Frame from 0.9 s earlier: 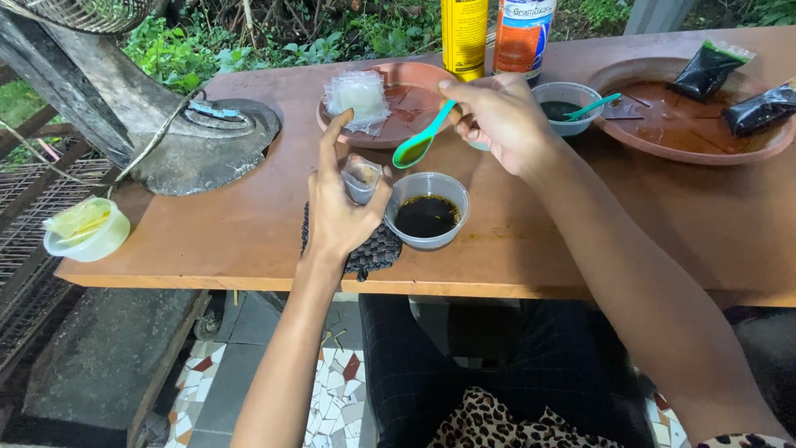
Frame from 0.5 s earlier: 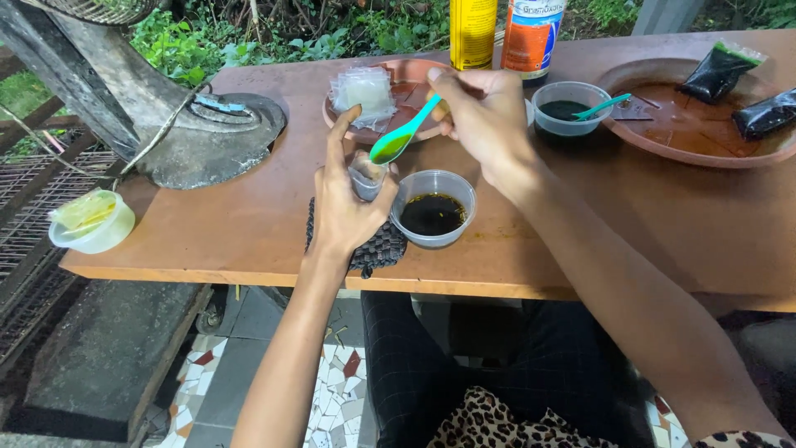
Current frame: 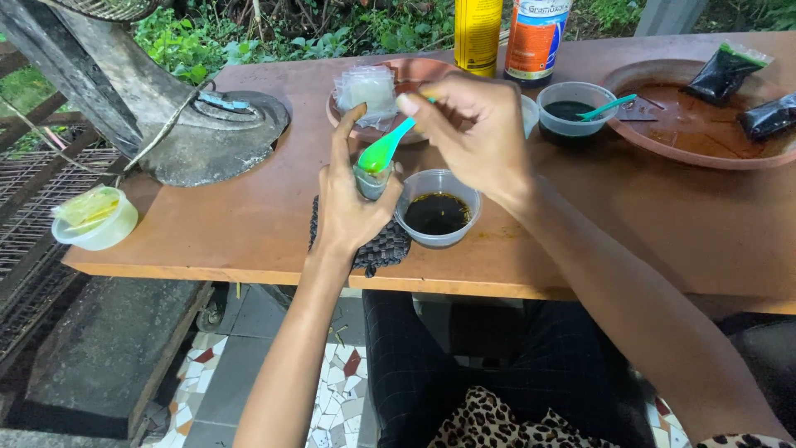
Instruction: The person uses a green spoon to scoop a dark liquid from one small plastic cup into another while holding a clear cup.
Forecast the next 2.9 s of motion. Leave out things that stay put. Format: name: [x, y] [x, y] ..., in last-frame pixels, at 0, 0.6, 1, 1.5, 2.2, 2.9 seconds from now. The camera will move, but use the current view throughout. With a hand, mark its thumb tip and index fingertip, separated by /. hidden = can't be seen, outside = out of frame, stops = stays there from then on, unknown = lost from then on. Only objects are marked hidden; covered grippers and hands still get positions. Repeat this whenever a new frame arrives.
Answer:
green plastic spoon: [389, 141] [433, 121] [435, 153] [433, 157] [432, 178] [436, 187]
right hand: [402, 105]/[402, 110] [464, 48]/[463, 85] [443, 85]/[446, 108] [435, 108]/[442, 126] [430, 123]/[427, 135] [431, 136]/[438, 154]

